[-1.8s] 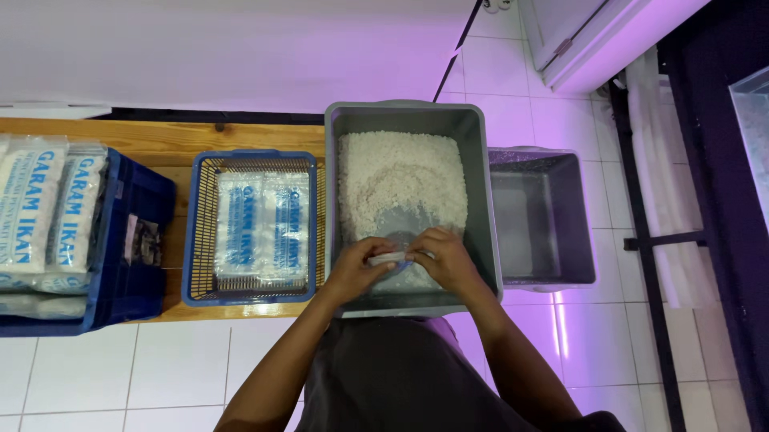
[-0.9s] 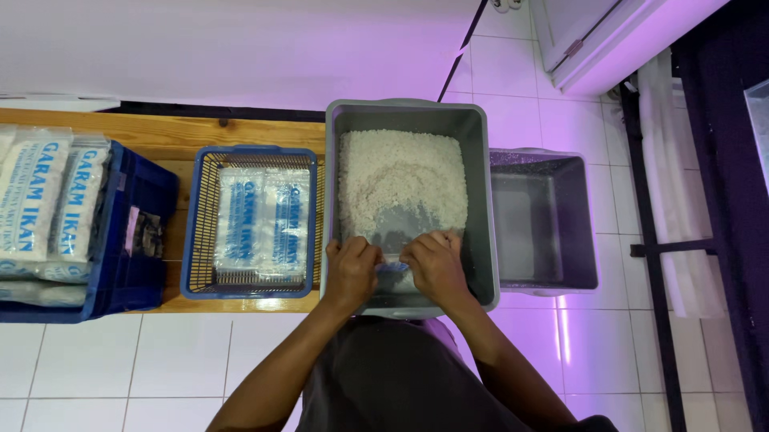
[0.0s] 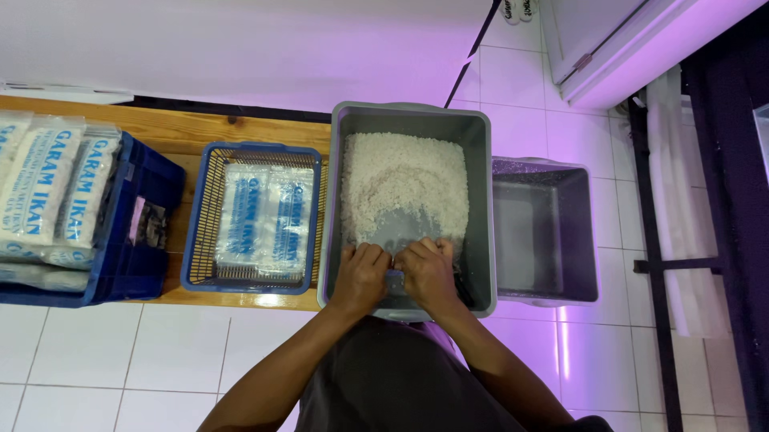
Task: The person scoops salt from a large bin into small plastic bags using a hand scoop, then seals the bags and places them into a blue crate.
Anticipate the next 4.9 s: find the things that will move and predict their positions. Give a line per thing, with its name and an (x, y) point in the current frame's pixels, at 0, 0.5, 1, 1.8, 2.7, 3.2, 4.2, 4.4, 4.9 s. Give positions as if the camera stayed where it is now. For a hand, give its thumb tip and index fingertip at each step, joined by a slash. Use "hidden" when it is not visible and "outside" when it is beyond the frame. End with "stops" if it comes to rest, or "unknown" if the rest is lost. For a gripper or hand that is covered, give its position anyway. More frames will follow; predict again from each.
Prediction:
filled plastic salt bag with blue lettering: (393, 275) (393, 271) (423, 270) (402, 256) (262, 270) (273, 251) (110, 225) (79, 217) (37, 183)
left hand: (381, 259)/(387, 265) (370, 263)/(376, 269) (410, 262)/(407, 266) (401, 249)/(398, 237) (262, 245)/(284, 245) (261, 282)/(277, 265) (78, 279)/(123, 244) (51, 274)/(92, 238) (16, 231)/(55, 218)
right hand: (394, 259)/(398, 264) (408, 257)/(411, 265) (441, 244)/(443, 228) (392, 281)/(391, 268) (275, 224)/(281, 235) (313, 216)/(304, 216) (160, 183)/(149, 187) (130, 173)/(119, 179) (69, 138)/(82, 146)

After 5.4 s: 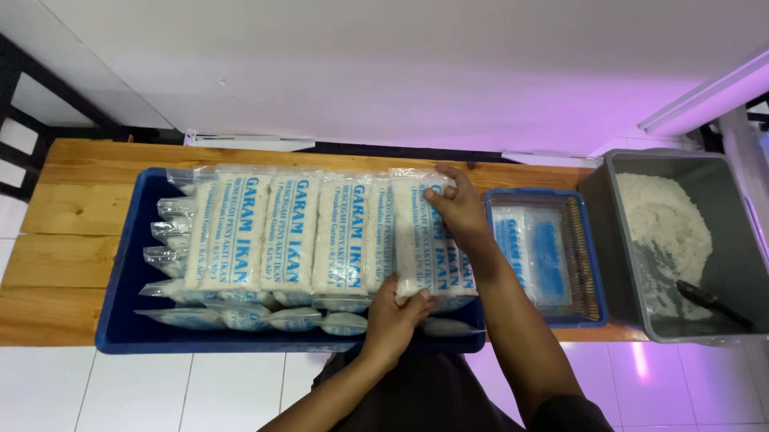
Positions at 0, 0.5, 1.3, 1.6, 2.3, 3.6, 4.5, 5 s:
clear plastic bag with blue lettering: hidden hidden hidden hidden (532, 250) (528, 259) (725, 298) (688, 285)
left hand: (425, 291)/(420, 274) (403, 284)/(395, 275) (469, 316)/(466, 318) (523, 306)/(517, 321) (546, 303)/(541, 303) (566, 267)/(506, 247) outside (757, 311)/(715, 244)
right hand: (426, 192)/(434, 169) (456, 184)/(463, 166) (502, 236)/(496, 241) (500, 256)/(495, 262) (499, 275)/(511, 261) (552, 314)/(555, 310) outside outside

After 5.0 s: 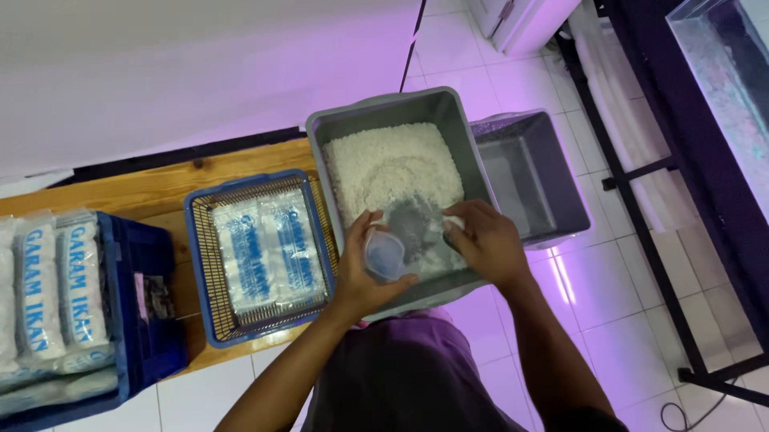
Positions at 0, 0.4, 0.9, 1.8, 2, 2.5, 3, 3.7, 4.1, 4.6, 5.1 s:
clear plastic bag with blue lettering: (388, 253) (364, 265) (349, 255) (352, 266) (352, 266) (355, 264) (354, 264) (356, 266) (361, 264) stops
black hand scoop: (454, 239) (457, 244) (395, 277) (394, 239) (399, 199) (426, 197) (413, 221) (434, 238) (429, 248) (436, 219) (439, 207)
left hand: (416, 275)/(365, 212) (387, 278)/(328, 225) (367, 260)/(315, 216) (368, 267)/(318, 230) (369, 266)/(321, 230) (370, 264)/(325, 231) (370, 262)/(325, 229) (370, 261)/(327, 230) (373, 261)/(331, 229) stops
right hand: (445, 226)/(445, 215) (474, 250)/(474, 254) (410, 278)/(395, 262) (405, 240)/(401, 233) (412, 208)/(409, 198) (439, 207)/(438, 198) (425, 225)/(419, 217) (447, 233)/(442, 230) (440, 240)/(432, 235) (449, 218)/(444, 213) (449, 208)/(443, 204)

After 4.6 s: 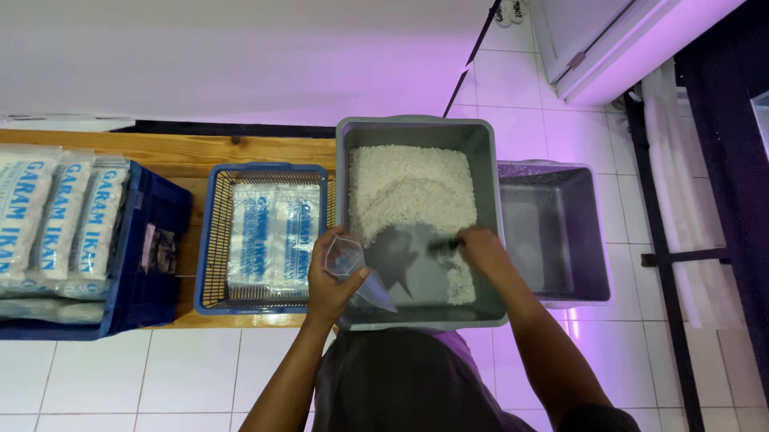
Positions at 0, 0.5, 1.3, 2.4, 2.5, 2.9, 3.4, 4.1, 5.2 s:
clear plastic bag with blue lettering: (357, 270) (360, 272) (363, 273) (365, 271) (364, 271) (362, 270) (398, 262) (386, 269) (384, 257)
black hand scoop: (448, 246) (454, 235) (447, 215) (452, 235) (449, 243) (451, 218) (447, 230) (439, 249) (435, 227)
left hand: (367, 269)/(335, 231) (369, 270)/(338, 231) (376, 271)/(344, 233) (374, 272)/(342, 231) (374, 271)/(342, 232) (372, 274)/(335, 229) (415, 296)/(391, 234) (395, 296)/(380, 248) (392, 283)/(374, 242)
right hand: (460, 248)/(457, 243) (463, 239)/(459, 233) (456, 215)/(458, 218) (458, 237)/(455, 237) (457, 241)/(452, 239) (462, 222)/(458, 215) (427, 278)/(411, 263) (451, 257)/(446, 246) (438, 237)/(442, 241)

